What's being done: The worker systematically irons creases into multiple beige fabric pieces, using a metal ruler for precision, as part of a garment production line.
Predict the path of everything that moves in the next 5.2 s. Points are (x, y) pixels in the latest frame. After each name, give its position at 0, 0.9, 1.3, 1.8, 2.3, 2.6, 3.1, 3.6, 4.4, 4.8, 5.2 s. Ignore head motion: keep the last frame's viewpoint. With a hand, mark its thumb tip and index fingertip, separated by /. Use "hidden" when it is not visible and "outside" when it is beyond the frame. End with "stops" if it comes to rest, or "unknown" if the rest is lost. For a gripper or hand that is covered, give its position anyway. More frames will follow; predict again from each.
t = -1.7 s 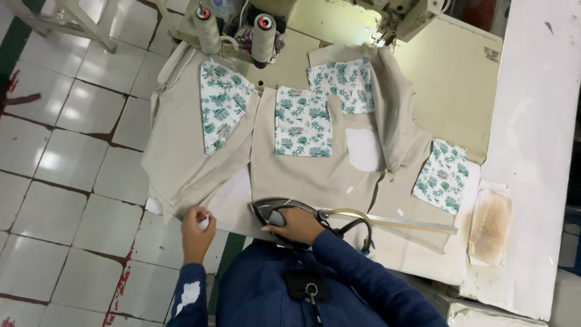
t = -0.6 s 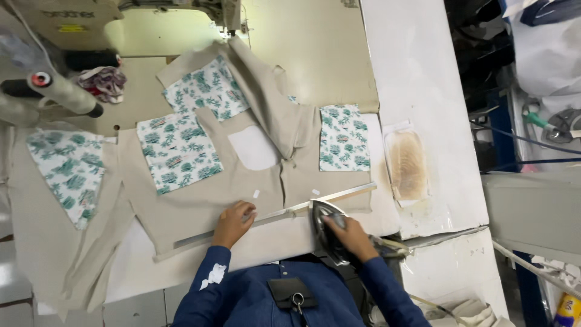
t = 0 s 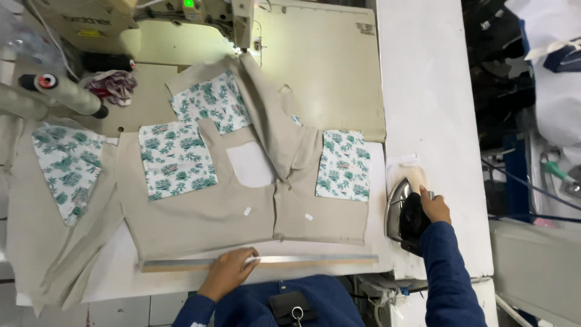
long metal ruler: (261, 263) hidden hidden (258, 267) (258, 267) (258, 267) (258, 267) (258, 267) (258, 267) (228, 272) (244, 240)
beige shorts with floral pockets: (254, 168) (255, 158) (240, 164) (287, 197) (315, 161) (228, 207) (241, 156) (242, 160) (245, 198) stops
left hand: (258, 261)/(256, 259) (140, 190)/(156, 188) (109, 189)/(110, 186) (308, 160)/(299, 150) (235, 118)/(226, 114) (126, 232)/(95, 242) (191, 164)/(182, 153) (137, 202)/(136, 202) (139, 246)/(128, 239) (227, 269)/(222, 266) (250, 239)/(240, 236)
right hand: (421, 186)/(434, 201) (188, 149)/(193, 119) (181, 154)/(186, 146) (269, 271)/(271, 277) (471, 271)/(410, 213) (379, 233)/(371, 240) (324, 155)/(323, 130) (350, 175)/(353, 176) (360, 233)/(373, 222) (275, 267)/(281, 266) (338, 240)/(341, 235)

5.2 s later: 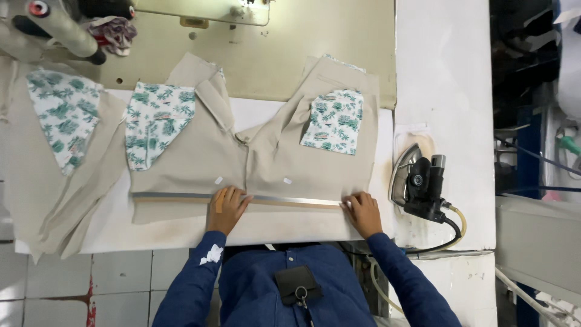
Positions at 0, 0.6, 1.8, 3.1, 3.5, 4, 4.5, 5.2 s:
black and steel steam iron: (417, 183) (417, 183) (417, 183) (355, 223) (312, 221) (296, 220) (268, 219) (215, 219)
long metal ruler: (247, 199) (254, 193) (255, 193) (258, 194) (260, 199) (261, 199) (257, 200) (240, 200)
left hand: (253, 199)/(243, 196) (341, 212)/(344, 211) (352, 209)/(360, 209) (300, 208)/(293, 204) (278, 205)/(272, 202) (246, 206)/(243, 205) (220, 210)/(216, 206) (188, 208)/(183, 208)
right hand: (343, 206)/(346, 201) (351, 216)/(359, 207) (437, 155)/(426, 165) (342, 231)/(356, 226) (301, 234)/(317, 228) (276, 229)/(291, 221) (247, 231)/(265, 224) (191, 231)/(213, 222)

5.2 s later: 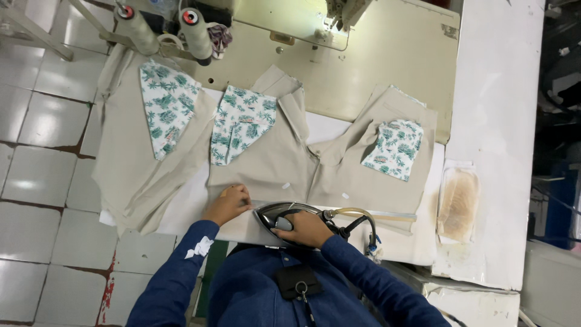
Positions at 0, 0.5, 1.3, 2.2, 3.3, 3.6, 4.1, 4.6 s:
black and steel steam iron: (290, 223) (268, 217) (235, 214) (310, 222) (473, 212) stops
long metal ruler: (313, 210) (306, 208) (298, 206) (319, 206) (301, 223) stops
beige shorts with floral pockets: (315, 168) (315, 168) (315, 168) (315, 168) (312, 164) (314, 164) (322, 137) (343, 107)
left hand: (252, 208)/(247, 207) (214, 209)/(211, 209) (200, 204)/(193, 198) (276, 187)/(280, 184) (260, 116)/(264, 101) (252, 119)/(255, 100) (279, 86)/(281, 69) (286, 65)/(282, 58)
right hand: (271, 231)/(285, 226) (250, 227)/(266, 221) (211, 224)/(232, 215) (282, 220)/(293, 214) (392, 152)/(394, 116) (406, 153)/(395, 144) (394, 119)/(400, 91) (398, 129)/(391, 116)

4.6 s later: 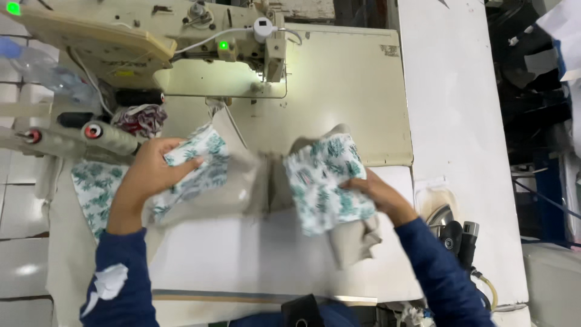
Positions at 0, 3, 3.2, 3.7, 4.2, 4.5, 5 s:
black and steel steam iron: (451, 236) (410, 240) (444, 240) (452, 242) stops
beige shorts with floral pockets: (271, 186) (329, 260) (329, 260) (296, 237) (272, 253) (289, 263) outside
left hand: (198, 162)/(196, 152) outside (313, 269)/(315, 247) (244, 269)/(234, 258) (248, 275)/(242, 256) (254, 284)/(257, 262) (279, 302)/(289, 294)
right hand: (341, 187)/(335, 170) (400, 220)/(408, 229) (436, 223)/(449, 228) (359, 208)/(367, 203) (304, 278)/(342, 280) (321, 303)/(339, 269) outside

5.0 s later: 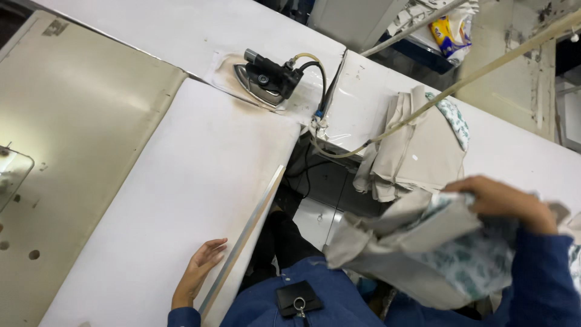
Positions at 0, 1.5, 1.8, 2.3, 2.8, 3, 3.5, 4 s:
long metal ruler: (243, 239) (243, 239) (243, 239) (243, 239) (243, 239) (243, 239) (232, 278) (228, 190)
beige shorts with floral pockets: hidden outside (153, 278) (157, 229) (101, 225) (137, 225) (147, 226) (147, 226)
left hand: (221, 255)/(225, 242) outside outside outside outside outside (231, 275)/(229, 280) (217, 209)/(212, 215)
right hand: (457, 214)/(435, 202) (96, 324)/(101, 325) (217, 179)/(217, 179) (199, 87)/(200, 88) (219, 111)/(226, 116) (235, 136)/(240, 128) (266, 199)/(259, 195) (253, 154)/(245, 149)

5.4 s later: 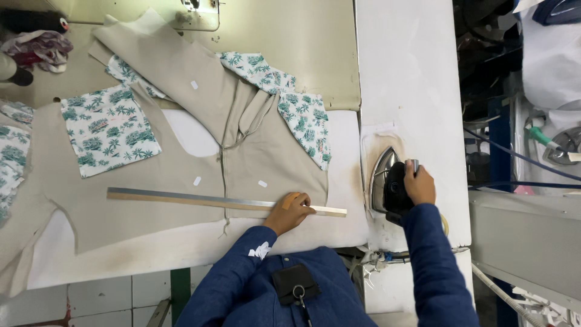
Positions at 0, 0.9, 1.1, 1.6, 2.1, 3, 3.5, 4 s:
black and steel steam iron: (393, 185) (315, 232) (288, 232) (264, 233) (260, 233) (228, 230) (221, 229) (201, 227)
long metal ruler: (227, 203) (227, 204) (227, 204) (228, 208) (227, 206) (155, 219) stops
left hand: (309, 212)/(310, 214) (270, 213)/(265, 210) (252, 212)/(245, 209) (228, 218)/(228, 211) (229, 208)/(225, 211) (146, 227)/(146, 223) (195, 217)/(192, 218) (172, 220)/(167, 222)
right hand: (408, 159)/(413, 173) (303, 235)/(314, 231) (273, 238)/(290, 232) (250, 236)/(264, 229) (245, 243)/(259, 232) (214, 238)/(232, 229) (211, 244)/(229, 235) (190, 244)/(210, 234)

